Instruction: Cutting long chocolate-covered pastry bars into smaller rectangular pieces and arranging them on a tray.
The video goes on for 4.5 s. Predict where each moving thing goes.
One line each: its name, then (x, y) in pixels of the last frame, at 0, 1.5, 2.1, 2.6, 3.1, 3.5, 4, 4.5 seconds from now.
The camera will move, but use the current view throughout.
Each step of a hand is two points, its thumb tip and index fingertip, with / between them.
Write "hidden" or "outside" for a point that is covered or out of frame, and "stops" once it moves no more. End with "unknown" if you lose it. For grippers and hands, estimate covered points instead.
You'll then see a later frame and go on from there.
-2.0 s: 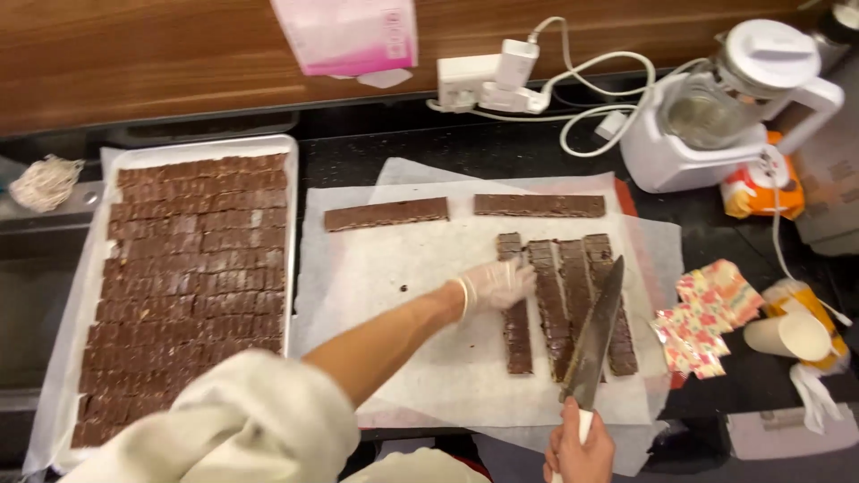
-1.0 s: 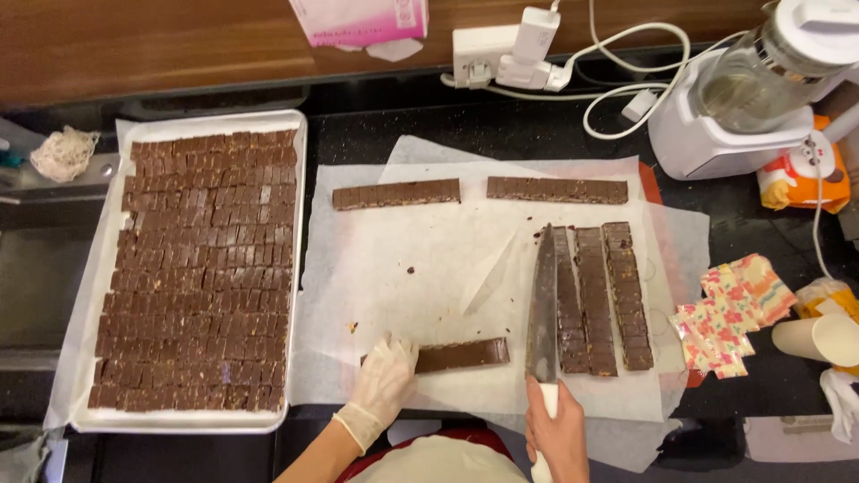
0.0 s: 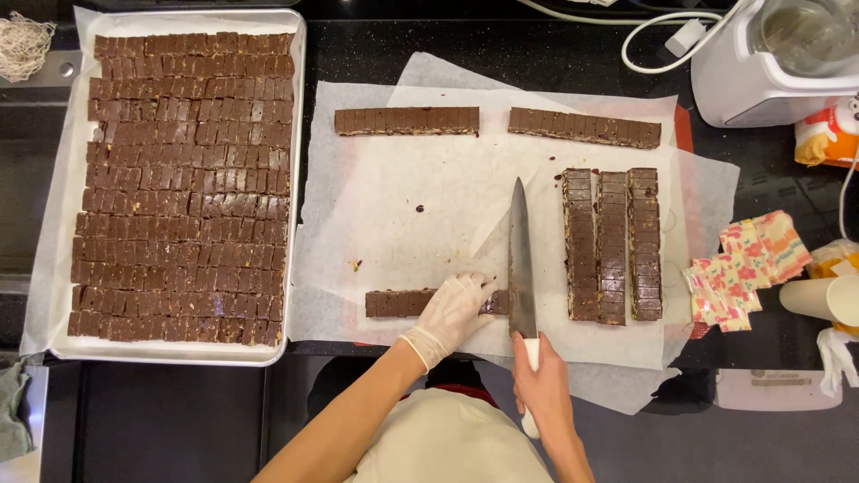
large white-handled knife: (523, 303) (516, 291) (507, 296) (501, 286) (503, 287) (494, 291) stops
left hand: (492, 317)/(494, 290) (482, 322)/(481, 285) (477, 318)/(480, 289) (540, 232)/(575, 203) (539, 241)/(576, 200) (540, 242)/(573, 200) (538, 244)/(570, 205) (534, 243)/(564, 205)
right hand: (516, 337)/(531, 328) (509, 330)/(508, 351) (500, 335)/(502, 355) (491, 347)/(505, 351) (491, 353)/(506, 346) (483, 356)/(495, 356) (482, 355)/(493, 358) (480, 353)/(489, 361)

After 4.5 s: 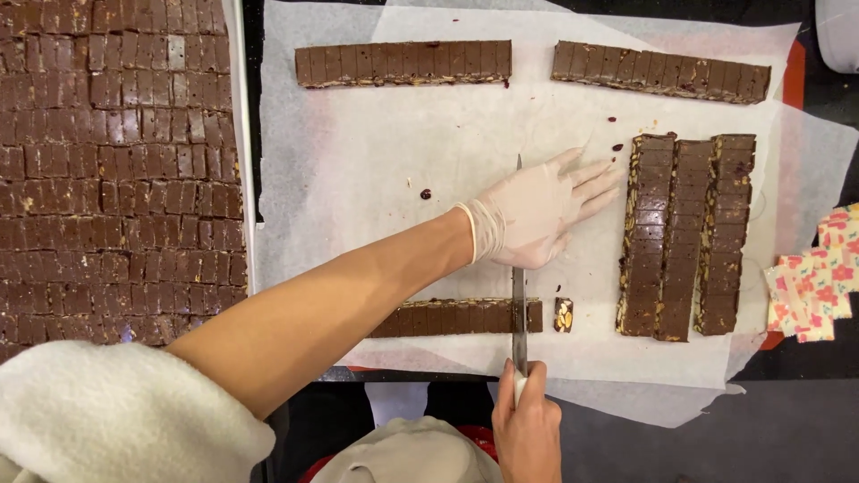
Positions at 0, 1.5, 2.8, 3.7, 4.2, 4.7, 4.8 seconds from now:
large white-handled knife: (519, 301) (509, 313) (504, 313) (488, 318) (491, 320) (479, 322) (478, 321)
left hand: (580, 245)/(624, 194) (571, 245)/(619, 196) (555, 245)/(610, 194) (535, 246)/(588, 203) (538, 246)/(588, 201) (527, 245)/(577, 200) (526, 242)/(575, 200)
right hand: (504, 374)/(515, 381) (494, 382)/(508, 384) (487, 384)/(502, 384) (476, 385)/(491, 389) (475, 385)/(496, 379) (468, 389)/(484, 387) (468, 387)/(484, 386)

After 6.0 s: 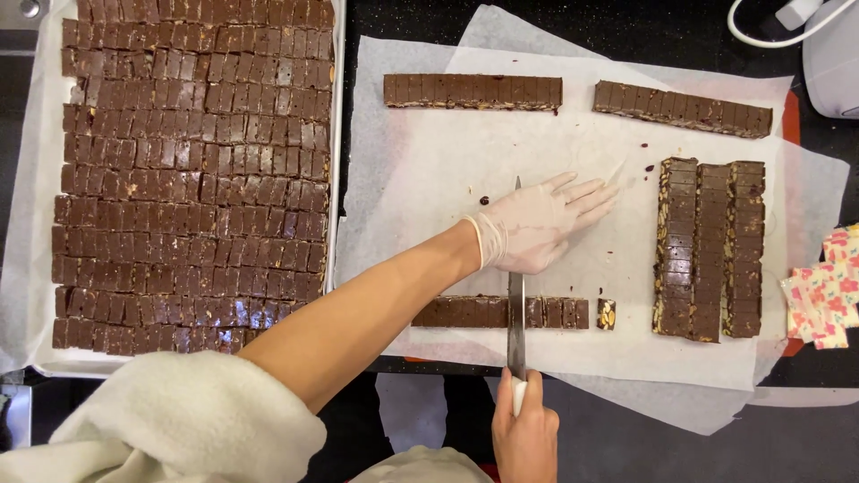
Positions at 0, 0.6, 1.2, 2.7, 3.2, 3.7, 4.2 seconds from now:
large white-handled knife: (517, 313) (508, 311) (510, 306) (491, 308) (494, 306) (486, 305) (481, 303)
left hand: (566, 241)/(618, 203) (557, 238)/(596, 203) (561, 239)/(601, 206) (534, 241)/(578, 209) (537, 231)/(588, 193) (535, 228)/(579, 195) (528, 232)/(568, 198)
right hand: (500, 381)/(514, 380) (494, 377)/(510, 383) (494, 374)/(520, 364) (476, 373)/(490, 376) (479, 375)/(496, 374) (471, 375)/(489, 374) (466, 373)/(479, 380)

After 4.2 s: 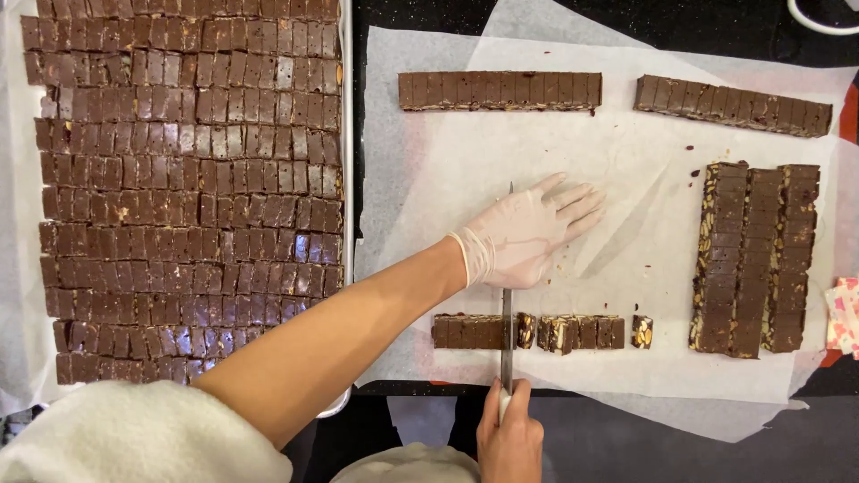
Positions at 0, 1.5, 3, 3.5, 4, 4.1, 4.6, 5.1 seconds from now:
large white-handled knife: (507, 322) (498, 320) (485, 317) (475, 319) (474, 321) (475, 311) (470, 316) (463, 319)
left hand: (560, 250)/(605, 213) (549, 244)/(595, 206) (531, 235)/(580, 191) (515, 239)/(561, 198) (509, 243)/(555, 203) (516, 244)/(562, 203) (513, 235)/(560, 193) (503, 233)/(549, 190)
right hand: (492, 390)/(504, 396) (486, 393)/(499, 376) (471, 385)/(489, 381) (462, 384)/(480, 386) (462, 384)/(478, 383) (461, 385)/(476, 381) (456, 387)/(472, 382) (453, 387)/(470, 386)

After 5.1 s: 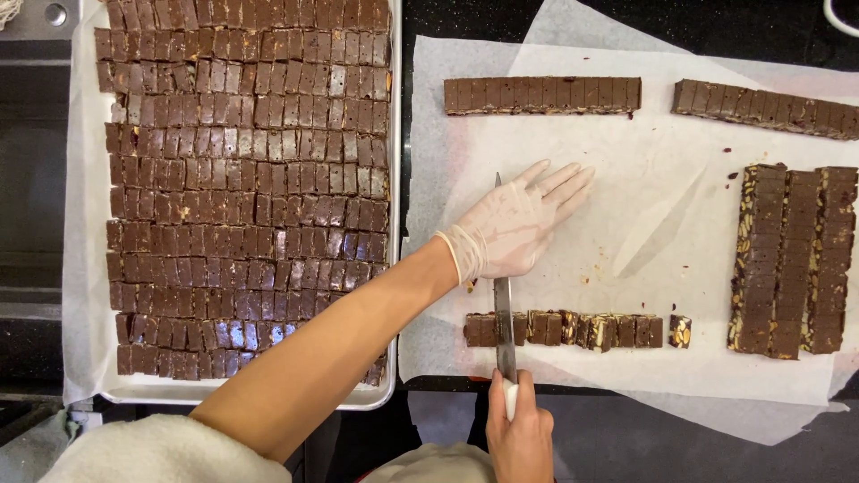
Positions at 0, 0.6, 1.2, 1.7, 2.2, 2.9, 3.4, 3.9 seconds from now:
large white-handled knife: (505, 315) (498, 314) (511, 309) (493, 318) (487, 314) (487, 312) (489, 309) (546, 314)
left hand: (546, 232)/(594, 190) (535, 234)/(581, 189) (553, 234)/(602, 194) (537, 237)/(583, 194) (528, 238)/(574, 197) (524, 240)/(568, 201) (501, 283)/(506, 243) (450, 339)/(480, 304)
right hand: (492, 382)/(508, 382) (486, 380)/(503, 388) (493, 379)/(509, 375) (478, 383)/(495, 378) (473, 379)/(490, 383) (475, 377)/(496, 375) (477, 366)/(490, 365) (546, 371)/(541, 383)

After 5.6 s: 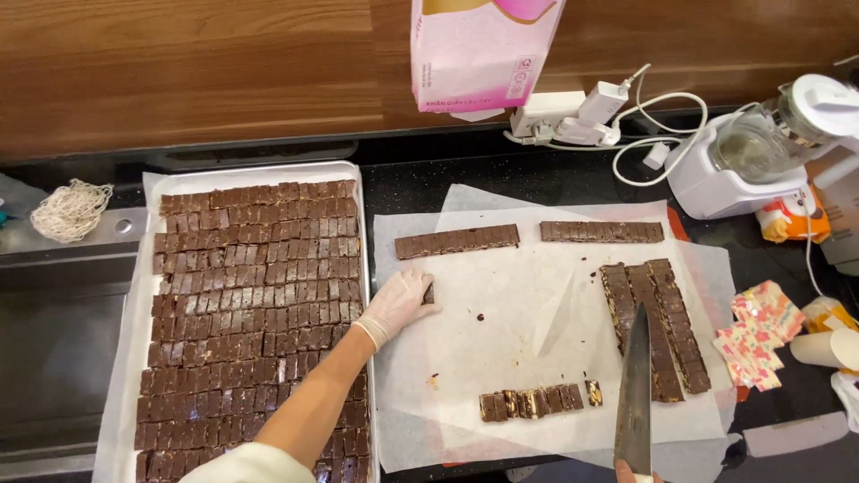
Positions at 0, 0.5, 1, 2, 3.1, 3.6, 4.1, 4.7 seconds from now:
large white-handled knife: hidden (638, 423) (655, 420) (669, 433) (655, 429) (649, 423) stops
bunch of cut chocolate pastry pieces: (503, 405) (503, 405) (504, 405) (504, 409) (425, 301) (417, 307) stops
left hand: (436, 317)/(429, 281) (452, 291)/(434, 253) (524, 425)/(515, 389) (517, 424)/(516, 395) (449, 312)/(432, 283) (441, 321)/(423, 291) (441, 329)/(392, 301) (438, 310)/(390, 290)

